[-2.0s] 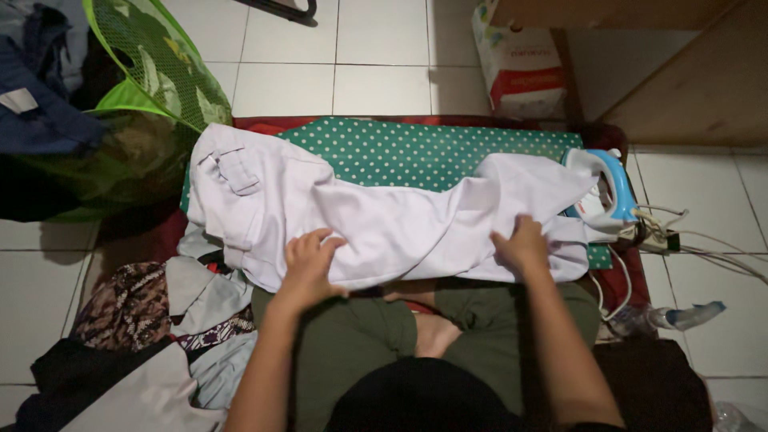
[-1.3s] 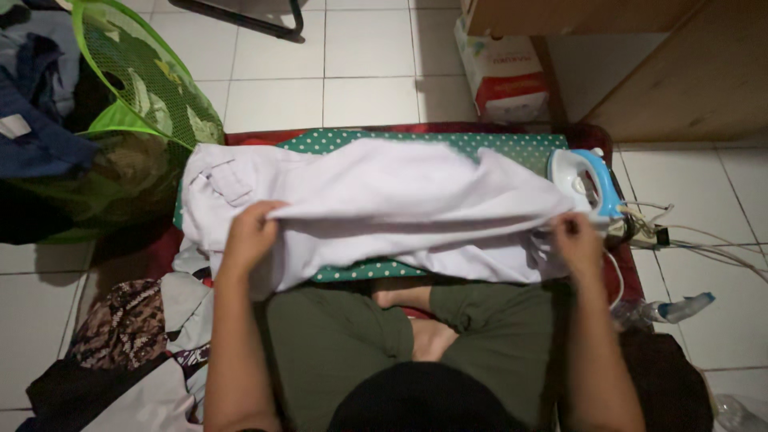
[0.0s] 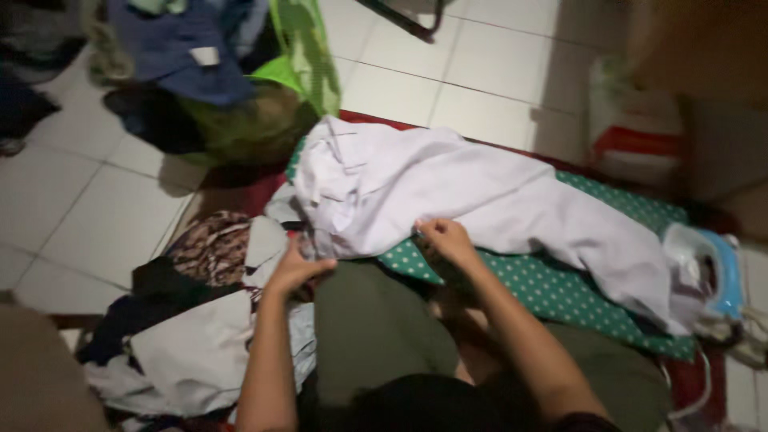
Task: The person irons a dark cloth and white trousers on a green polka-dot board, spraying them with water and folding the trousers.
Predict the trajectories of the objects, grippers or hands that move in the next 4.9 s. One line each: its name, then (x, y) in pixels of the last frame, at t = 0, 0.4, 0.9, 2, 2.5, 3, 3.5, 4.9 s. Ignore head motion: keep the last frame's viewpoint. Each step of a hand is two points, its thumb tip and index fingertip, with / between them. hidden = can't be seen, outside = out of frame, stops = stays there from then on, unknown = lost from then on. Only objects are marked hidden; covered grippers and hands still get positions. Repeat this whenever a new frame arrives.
white trousers: (468, 198) (445, 187) (467, 204) (463, 242) (449, 216) (461, 230) (455, 238) (442, 232)
left hand: (332, 260)/(300, 231) (291, 243)/(297, 234) (330, 214)/(307, 178) (342, 237)/(338, 224) (310, 224)/(318, 193) (333, 249)/(330, 232) (334, 234)/(329, 230) (273, 197)/(260, 194)
right hand: (418, 225)/(424, 236) (425, 208)/(420, 220) (414, 246)/(422, 220) (448, 241)/(452, 231) (500, 190)/(499, 179) (470, 233)/(490, 213) (424, 194)/(436, 168) (465, 217)/(482, 190)

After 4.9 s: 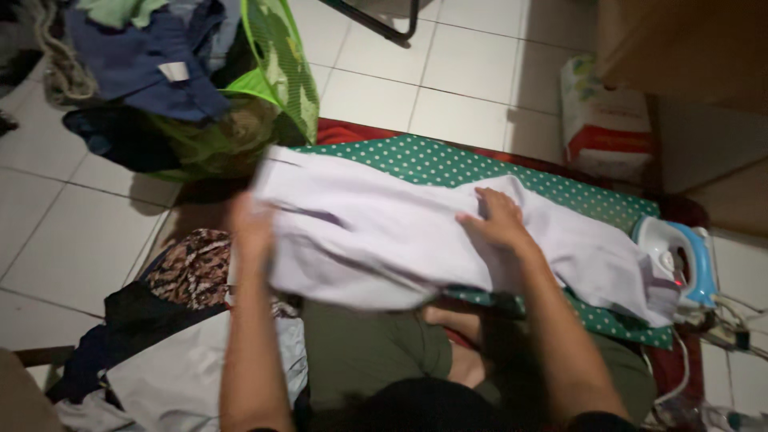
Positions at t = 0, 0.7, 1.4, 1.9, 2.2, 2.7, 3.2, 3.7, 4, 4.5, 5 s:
white trousers: (438, 234) (410, 220) (412, 245) (418, 239) (416, 237) (422, 243) (429, 236) (422, 236) (421, 238) (417, 233) (434, 220)
left hand: (265, 201)/(251, 198) (401, 236)/(408, 203) (397, 294)/(401, 285) (409, 268)/(407, 262) (403, 275)/(402, 267) (397, 291)/(409, 263) (391, 244)/(401, 230) (377, 247)/(387, 210) (359, 231)/(362, 194) (351, 209)/(356, 202) (349, 236)/(354, 232)
right hand: (461, 219)/(478, 191) (563, 267)/(601, 264) (615, 265)/(640, 261) (607, 316)/(632, 281) (613, 330)/(610, 302) (653, 317)/(652, 304) (700, 293)/(703, 281) (732, 294)/(728, 293) (727, 290)/(723, 291) (718, 270)/(717, 270) (745, 308)/(737, 309)

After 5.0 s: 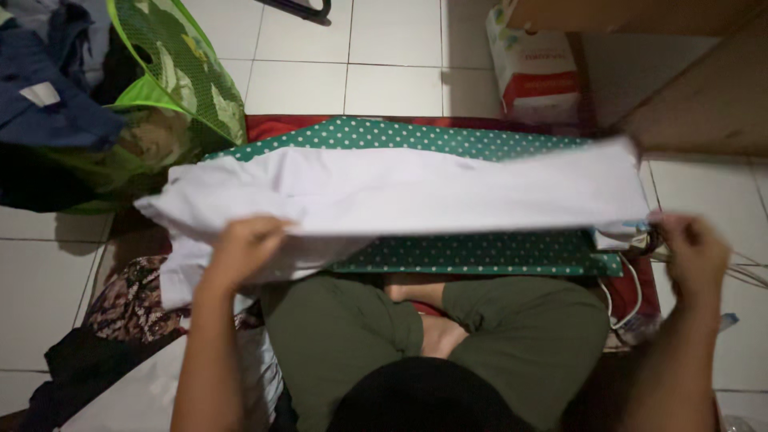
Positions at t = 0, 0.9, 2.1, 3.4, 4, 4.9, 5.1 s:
white trousers: (366, 198) (370, 236) (370, 237) (394, 176) (401, 180) (397, 174) (364, 197)
left hand: (281, 232)/(285, 226) (263, 193)/(258, 182) (218, 228)/(209, 220) (220, 189)/(212, 175) (273, 197)/(255, 188) (260, 218)/(255, 215) (213, 222)/(212, 208)
right hand: (668, 220)/(663, 222) (538, 166)/(534, 165) (566, 254)/(578, 268) (657, 207)/(663, 214) (406, 174)/(404, 165) (419, 39)/(401, 43) (307, 76)/(291, 69)

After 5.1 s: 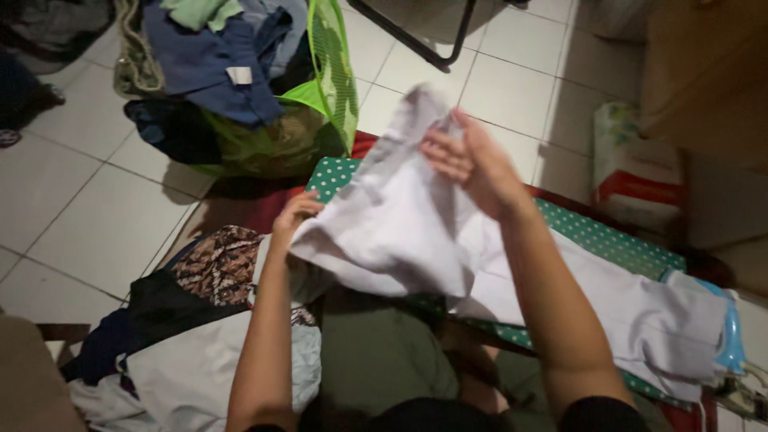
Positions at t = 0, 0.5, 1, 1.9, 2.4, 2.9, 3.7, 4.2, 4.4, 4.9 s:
white trousers: (468, 246) (470, 243) (489, 249) (472, 251) (495, 198) (491, 229) (482, 234) (477, 233) (483, 237) (491, 240)
left hand: (315, 217)/(319, 205) (332, 222)/(330, 219) (340, 221)/(347, 219) (291, 188)/(293, 188) (321, 111)/(313, 96) (325, 199)/(328, 195) (326, 255)/(323, 236) (311, 275)/(309, 261) (320, 283)/(323, 265) (348, 238)/(348, 231)
right hand: (476, 132)/(454, 118) (489, 222)/(492, 216) (516, 248)/(523, 243) (526, 237)/(532, 233) (626, 194)/(628, 195) (583, 301)/(581, 293) (587, 300)/(588, 295) (593, 304)/(592, 303) (587, 307)/(582, 303) (584, 313)/(578, 302)

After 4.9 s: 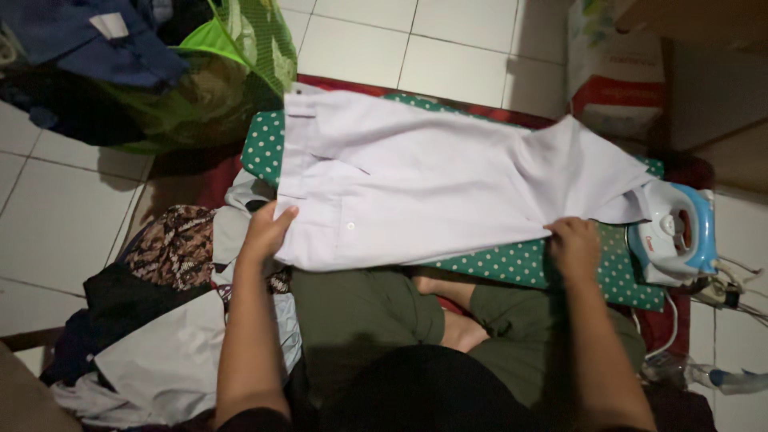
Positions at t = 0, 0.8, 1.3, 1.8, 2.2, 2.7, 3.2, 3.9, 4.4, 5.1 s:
white trousers: (450, 180) (434, 182) (425, 175) (432, 172) (434, 177) (437, 189) (443, 187) (432, 175) (411, 178) (407, 173)
left hand: (297, 206)/(298, 199) (312, 107)/(316, 74) (348, 97)/(354, 92) (335, 94)/(343, 93) (319, 80)/(311, 79) (317, 102)/(306, 100) (311, 106)/(313, 97) (299, 79)/(283, 45) (505, 198)/(511, 173) (489, 219)/(494, 215)
right hand: (555, 236)/(547, 227) (519, 152)/(525, 140) (536, 200)/(540, 192) (542, 218)/(542, 206) (538, 194)/(546, 186) (555, 187)/(567, 188) (558, 176)/(565, 190) (574, 155)/(590, 145) (613, 220)/(612, 235) (615, 201)/(611, 204)

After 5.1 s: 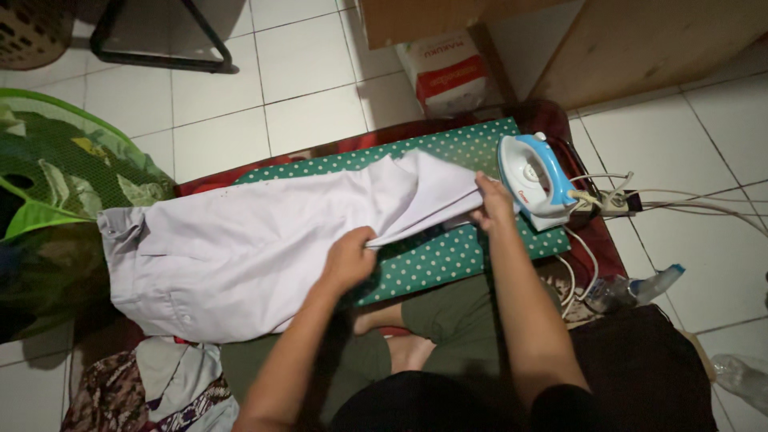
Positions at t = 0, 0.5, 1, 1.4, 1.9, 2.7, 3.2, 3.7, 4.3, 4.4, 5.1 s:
white trousers: (282, 240) (267, 250) (281, 250) (285, 251) (288, 240) (292, 242) (319, 250) (322, 253) (323, 248) (326, 242) (320, 214)
left hand: (368, 247)/(373, 241) (314, 249)/(323, 243) (357, 238)/(361, 224) (476, 257)/(477, 246) (475, 256)/(474, 253) (494, 245)/(498, 240) (474, 239)/(478, 230) (417, 302)/(418, 275) (366, 285)/(370, 272) (367, 288)/(369, 276) (232, 321)/(227, 313)
right hand: (479, 177)/(479, 180) (507, 180)/(505, 172) (527, 213)/(536, 216) (521, 239)/(528, 226) (527, 263)/(527, 250) (529, 262)/(534, 252) (623, 183)/(628, 180) (595, 153)/(602, 143) (596, 122)/(608, 117) (600, 120)/(612, 116) (615, 67)/(621, 63)

